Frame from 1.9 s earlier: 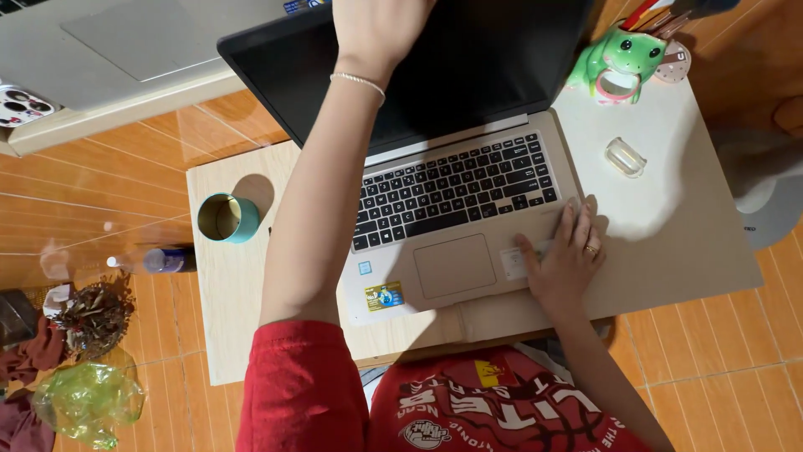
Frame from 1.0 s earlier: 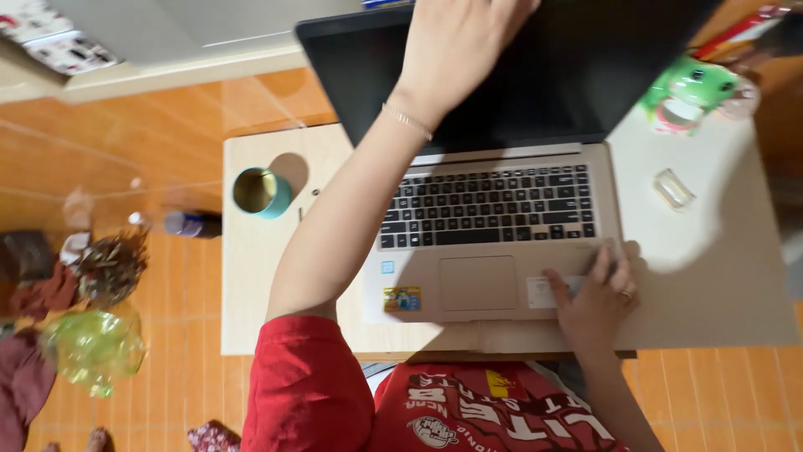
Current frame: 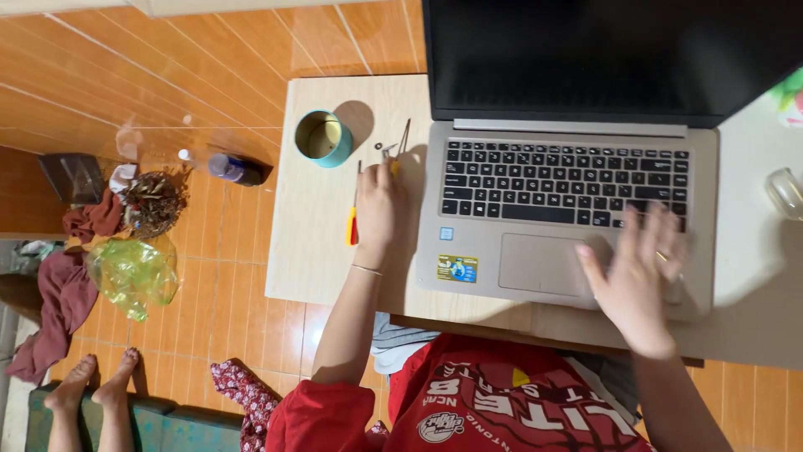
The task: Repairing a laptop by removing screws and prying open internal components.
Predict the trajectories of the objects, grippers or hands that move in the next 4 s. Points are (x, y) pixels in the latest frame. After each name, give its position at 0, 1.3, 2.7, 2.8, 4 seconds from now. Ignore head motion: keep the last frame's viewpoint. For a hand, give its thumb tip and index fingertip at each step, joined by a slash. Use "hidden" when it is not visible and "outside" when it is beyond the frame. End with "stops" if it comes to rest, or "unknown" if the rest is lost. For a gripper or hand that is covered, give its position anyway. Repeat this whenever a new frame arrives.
yellow and black screwdriver: (395, 163) (404, 239) (411, 231) (411, 232) (482, 239)
left hand: (394, 183)/(391, 161) (407, 245)/(402, 240) (416, 243)/(410, 238) (414, 243)/(409, 238) (480, 253)/(482, 232)
right hand: (580, 250)/(631, 210) (585, 249)/(619, 202) (566, 238)/(564, 212) (569, 239)/(566, 212) (507, 265)/(521, 228)

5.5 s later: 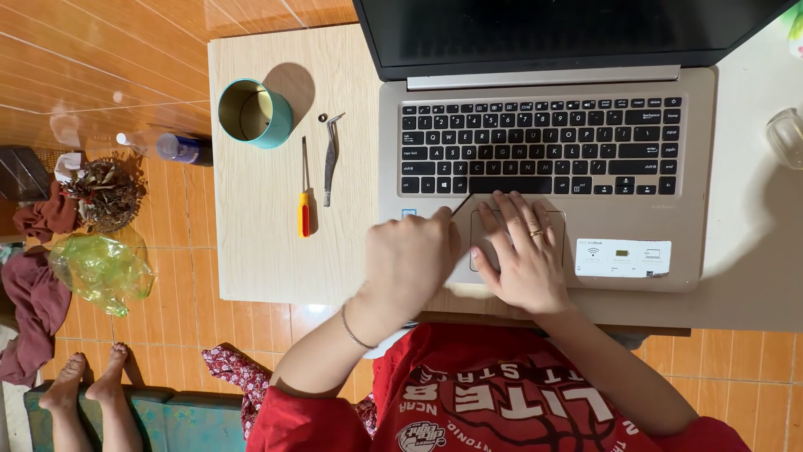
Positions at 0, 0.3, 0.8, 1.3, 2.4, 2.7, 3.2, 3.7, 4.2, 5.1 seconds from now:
yellow and black screwdriver: (448, 218) (450, 236) (441, 235) (438, 236) (444, 230) (447, 235) (465, 226) (474, 224) (479, 225) (520, 211)
left hand: (449, 228)/(438, 238) (449, 259)/(441, 231) (444, 254)/(437, 227) (436, 245)/(434, 226) (445, 239)/(445, 220) (447, 245)/(445, 224) (463, 245)/(461, 225) (475, 244)/(476, 216) (477, 246)/(477, 220) (512, 217)/(508, 223)
right hand: (476, 248)/(485, 206) (476, 249)/(485, 205) (476, 248)/(484, 207) (475, 249)/(488, 205) (498, 198)/(505, 176) (498, 195)/(500, 178) (498, 196)/(499, 180) (512, 199)/(511, 182) (517, 199)/(516, 182) (567, 197)/(559, 184)

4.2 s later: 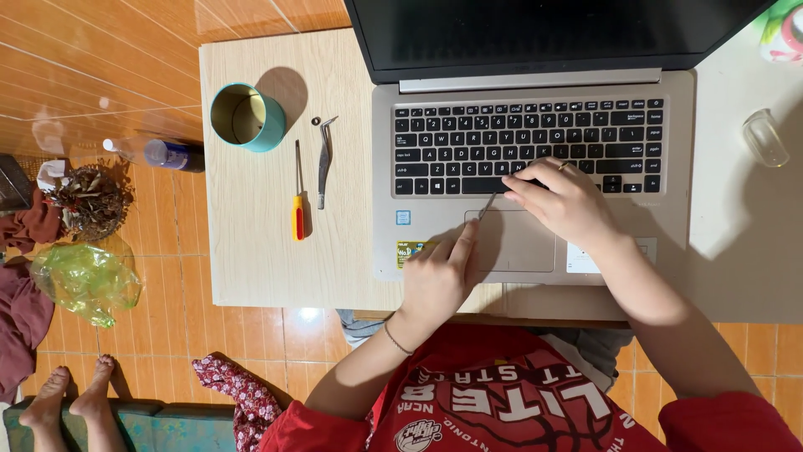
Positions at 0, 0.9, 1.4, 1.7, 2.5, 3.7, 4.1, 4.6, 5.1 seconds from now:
yellow and black screwdriver: (474, 223) (513, 209) (511, 229) (512, 226) (487, 237) (434, 239) (415, 247) (419, 246) (378, 243)
left hand: (472, 244)/(472, 219) (507, 215)/(503, 221) (496, 267)/(513, 219) (504, 256)/(515, 216) (480, 253)/(483, 231) (428, 260)/(430, 240) (413, 262)/(413, 242) (415, 263)/(415, 242) (379, 260)/(377, 239)
right hand: (510, 197)/(509, 181) (558, 195)/(550, 182) (549, 191)/(546, 179) (543, 193)/(546, 179) (542, 196)/(547, 179) (489, 226)/(520, 187) (454, 230)/(486, 193) (494, 236)/(526, 195) (475, 208)/(483, 194)

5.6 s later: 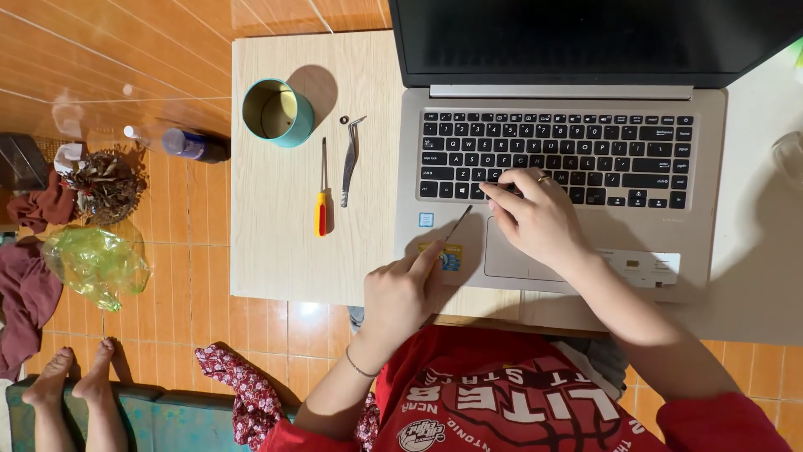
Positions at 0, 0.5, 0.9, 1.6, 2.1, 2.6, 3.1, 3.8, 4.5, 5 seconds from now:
yellow and black screwdriver: (442, 244) (455, 215) (455, 224) (454, 239) (450, 237) (451, 239) (443, 243) (435, 243) (429, 243) (373, 222)
small black keycap: (477, 192) (477, 192) (477, 192) (477, 192) (477, 192) (477, 192) (475, 191) (471, 191) (493, 176) (535, 252)
left hand: (436, 264)/(437, 240) (448, 222)/(443, 232) (475, 203)/(471, 204) (462, 268)/(451, 233) (460, 264)/(447, 231) (454, 266)/(452, 233) (441, 262)/(440, 239) (433, 260)/(432, 240) (425, 258)/(426, 238) (377, 245)/(374, 218)
right hand: (494, 203)/(486, 189) (493, 204)/(482, 186) (496, 203)/(489, 192) (481, 203)/(478, 186) (478, 203)/(480, 187) (477, 204)/(480, 188) (479, 203)/(481, 188) (479, 200)/(481, 190) (491, 179)/(494, 175) (548, 249)/(541, 251)

